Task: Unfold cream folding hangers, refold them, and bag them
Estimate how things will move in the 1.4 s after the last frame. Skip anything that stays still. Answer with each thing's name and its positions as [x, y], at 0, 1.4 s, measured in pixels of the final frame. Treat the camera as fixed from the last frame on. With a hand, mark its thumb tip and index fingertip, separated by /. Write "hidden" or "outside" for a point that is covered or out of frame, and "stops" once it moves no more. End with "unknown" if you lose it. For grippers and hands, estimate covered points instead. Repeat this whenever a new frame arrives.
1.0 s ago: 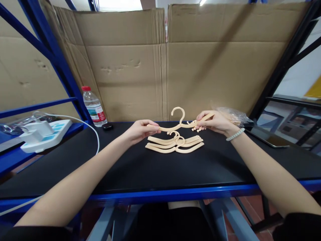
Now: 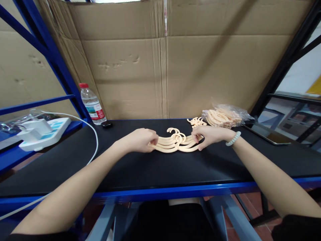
cream folding hanger: [178, 148] [172, 139]
cream folding hanger: [177, 145] [172, 136]
pair of stacked cream folding hangers: [176, 139] [172, 132]
left hand: [150, 146]/[153, 146] [170, 140]/[168, 130]
right hand: [200, 150]/[199, 144] [191, 141]/[186, 130]

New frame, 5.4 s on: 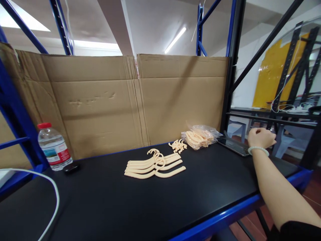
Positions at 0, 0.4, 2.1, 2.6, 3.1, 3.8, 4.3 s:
cream folding hanger: [155, 173] [155, 173] [155, 173] [155, 173] [155, 173] [155, 173] [156, 180]
right hand: [256, 130]/[255, 131] [252, 131]/[250, 131] [168, 145]/[168, 146] [163, 146]/[162, 147] [183, 141]/[182, 144] [182, 146]/[184, 145] [183, 146]/[184, 147]

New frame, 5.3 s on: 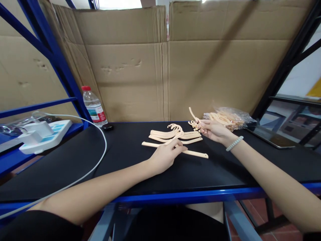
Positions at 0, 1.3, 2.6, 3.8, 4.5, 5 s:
cream folding hanger: [176, 147] [159, 135] stops
cream notched hanger extension piece: [196, 118] [195, 125] [195, 124] [195, 125] [197, 126] [197, 128]
left hand: [174, 150]/[186, 149] [163, 137]/[173, 133] [162, 138]/[173, 132] [162, 139]/[172, 135] stops
right hand: [198, 126]/[197, 124] [190, 133]/[190, 134] [186, 135]/[191, 135] stops

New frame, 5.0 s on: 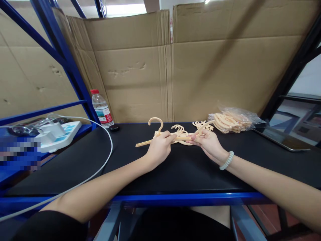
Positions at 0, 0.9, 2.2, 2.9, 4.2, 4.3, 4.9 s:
cream folding hanger: [161, 137] [171, 142] [182, 151] [182, 151] [173, 146] stops
cream folding hanger: [180, 141] [180, 141] [182, 140] [175, 130] [173, 133] stops
pair of stacked cream folding hangers: [180, 133] [180, 133] [182, 135] [175, 126] stops
cream notched hanger extension piece: [202, 129] [207, 142] [222, 148] [222, 148] [209, 142] stops
left hand: [167, 140]/[177, 137] [178, 147]/[181, 144] [170, 144]/[174, 136] [166, 131]/[168, 130] [146, 144]/[147, 147] [147, 144]/[148, 147] [156, 132]/[158, 130]
right hand: [189, 137]/[193, 136] [219, 141]/[215, 138] [203, 137]/[199, 131] [187, 133]/[183, 129] [205, 144]/[204, 143] [205, 144]/[204, 143] [208, 120]/[207, 121]

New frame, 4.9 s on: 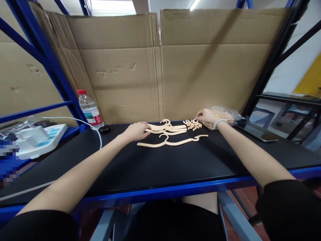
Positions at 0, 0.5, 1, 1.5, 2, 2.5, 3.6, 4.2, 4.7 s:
cream folding hanger: [166, 132] [166, 132] [165, 134] [165, 131] [165, 119] [161, 125] [156, 131] stops
cream notched hanger extension piece: hidden hidden [188, 118] [189, 115] [178, 124] [176, 132] [187, 129] [188, 130] [188, 132]
left hand: [149, 133]/[150, 131] [151, 136]/[155, 133] [155, 134]/[157, 136] [155, 133]/[156, 134] [155, 126]/[157, 124] [170, 132]/[170, 128] [166, 133]/[165, 132] [170, 136]/[168, 134] [170, 137]/[169, 135]
right hand: [197, 120]/[196, 121] [188, 124]/[193, 125] [189, 119]/[193, 122] [189, 120]/[189, 121] [181, 132]/[185, 132] [178, 137]/[181, 137] [186, 131]/[187, 131] [184, 134]/[189, 134] [184, 136]/[189, 135]

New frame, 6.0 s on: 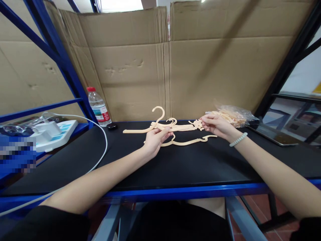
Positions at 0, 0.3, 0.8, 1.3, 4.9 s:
cream folding hanger: [156, 127] [166, 122] [173, 136] [173, 140] [172, 141]
cream notched hanger extension piece: [199, 124] [205, 120] [208, 130] [209, 138] [209, 137]
left hand: [169, 128]/[169, 128] [154, 121]/[154, 120] [157, 140]/[153, 138] [158, 147]/[154, 146] unknown
right hand: [202, 120]/[202, 121] [210, 117]/[211, 117] [213, 127]/[211, 127] [214, 137]/[216, 137] [201, 123]/[201, 125]

